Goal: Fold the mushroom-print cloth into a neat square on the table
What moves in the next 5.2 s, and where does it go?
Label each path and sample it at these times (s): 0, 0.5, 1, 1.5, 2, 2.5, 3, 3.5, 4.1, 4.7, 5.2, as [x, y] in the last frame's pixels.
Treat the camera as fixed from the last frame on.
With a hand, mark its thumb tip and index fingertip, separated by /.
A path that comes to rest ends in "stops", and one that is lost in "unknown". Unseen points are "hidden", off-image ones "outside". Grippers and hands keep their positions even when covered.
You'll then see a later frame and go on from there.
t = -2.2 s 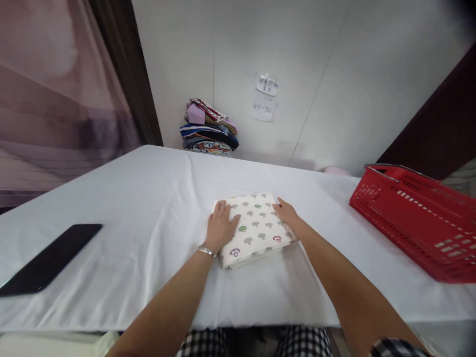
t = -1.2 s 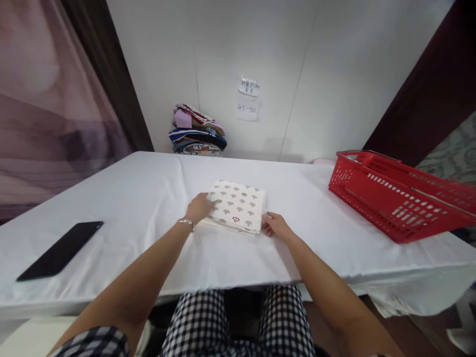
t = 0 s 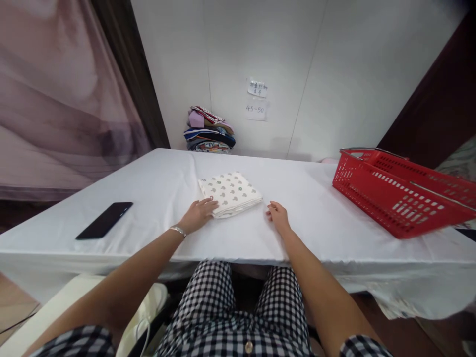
left hand: [210, 216]/[220, 208] [222, 216]/[223, 209] [222, 214]/[224, 209] [222, 214]/[223, 209] [221, 215]/[224, 211] [222, 214]/[224, 213] [223, 214]/[225, 211] [223, 213]/[226, 211] [226, 210]/[228, 211] stops
right hand: [270, 206]/[269, 203] [262, 196]/[261, 201] [263, 200]/[262, 196] [261, 199]/[258, 194] [262, 197]/[259, 197] [262, 197]/[259, 197] [261, 202]/[257, 194] [260, 200]/[256, 195] [259, 200]/[256, 196] [260, 197]/[256, 198] [262, 198]/[258, 199]

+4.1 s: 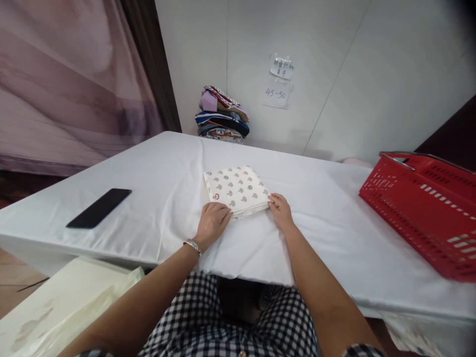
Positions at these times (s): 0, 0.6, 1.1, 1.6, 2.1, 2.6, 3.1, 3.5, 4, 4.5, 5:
folded white mushroom-print cloth: [236, 188] [236, 189] [238, 189] [237, 189] [236, 191] [248, 199] [257, 206] stops
left hand: [231, 213]/[232, 214] [230, 213]/[232, 214] [229, 212]/[230, 215] [230, 213]/[229, 214] [219, 207]/[216, 202] [238, 225]/[233, 213] [220, 218]/[221, 208] [219, 211]/[219, 199] [215, 207]/[218, 198] [216, 211]/[227, 198] [215, 210]/[226, 199]
right hand: [270, 203]/[266, 198] [272, 200]/[267, 200] [274, 202]/[269, 203] [267, 208]/[264, 202] [270, 197]/[269, 196] [280, 198]/[283, 191] [258, 241]/[257, 223] [260, 242]/[256, 224] [261, 240]/[256, 225] [249, 235]/[247, 216] [235, 234]/[235, 214]

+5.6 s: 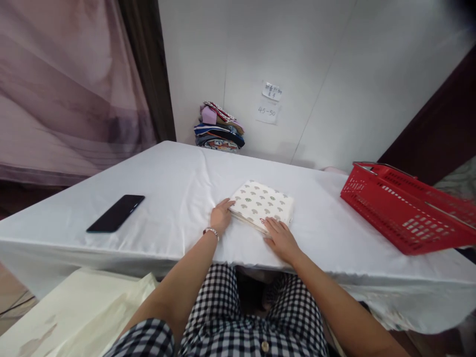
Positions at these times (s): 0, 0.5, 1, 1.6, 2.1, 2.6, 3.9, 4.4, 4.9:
left hand: [226, 211]/[235, 202] [227, 211]/[235, 202] [227, 211]/[235, 202] [226, 212]/[235, 204] [243, 226]/[249, 216] [244, 226]/[252, 221] [242, 205]/[236, 196] [238, 200]/[232, 195] [238, 200]/[231, 194]
right hand: [266, 238]/[262, 221] [274, 238]/[270, 223] [274, 238]/[270, 223] [275, 235]/[270, 224] [276, 235]/[270, 220] [264, 237]/[260, 221] [290, 221]/[286, 218] [288, 217]/[291, 210] [286, 209]/[287, 211]

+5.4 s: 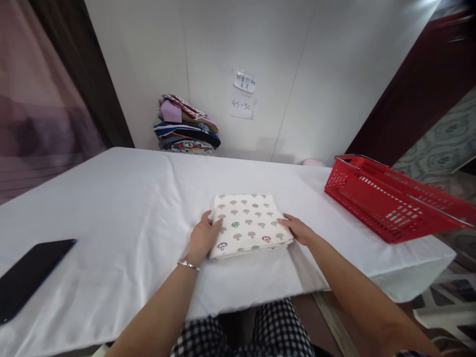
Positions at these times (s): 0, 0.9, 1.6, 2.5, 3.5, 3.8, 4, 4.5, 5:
right hand: [278, 220]/[278, 214] [271, 205]/[272, 201] [272, 201]/[273, 203] [272, 201]/[274, 205] [275, 212]/[278, 214] [278, 212]/[280, 215] [276, 212]/[278, 211] [273, 206]/[272, 209] [243, 228]/[239, 216]

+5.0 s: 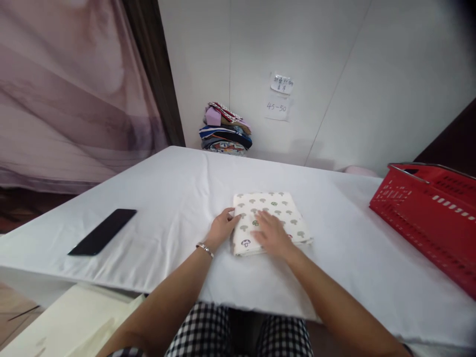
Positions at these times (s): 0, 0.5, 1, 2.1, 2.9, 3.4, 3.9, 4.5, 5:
left hand: [239, 216]/[235, 211] [241, 197]/[239, 193] [246, 188]/[241, 197] [260, 209]/[256, 199] stops
right hand: [258, 229]/[256, 216] [249, 245]/[243, 235] [239, 268]/[231, 248] [277, 219]/[272, 216] [293, 211]/[293, 212] [293, 206]/[292, 208] [292, 205]/[293, 207] [292, 204]/[290, 208] [288, 205]/[290, 208]

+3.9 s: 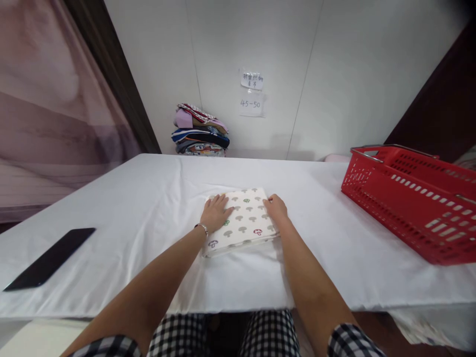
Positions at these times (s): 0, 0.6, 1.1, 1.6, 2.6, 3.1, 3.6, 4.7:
folded white mushroom-print cloth: [240, 217] [239, 218] [238, 218] [238, 218] [240, 217] [242, 218] [240, 219] [230, 220]
right hand: [267, 200]/[268, 202] [266, 199]/[265, 203] [262, 200]/[265, 203] [265, 200]/[264, 205] [264, 200]/[266, 205] [265, 201]/[267, 205] [275, 221]/[277, 212] [257, 248]/[257, 235]

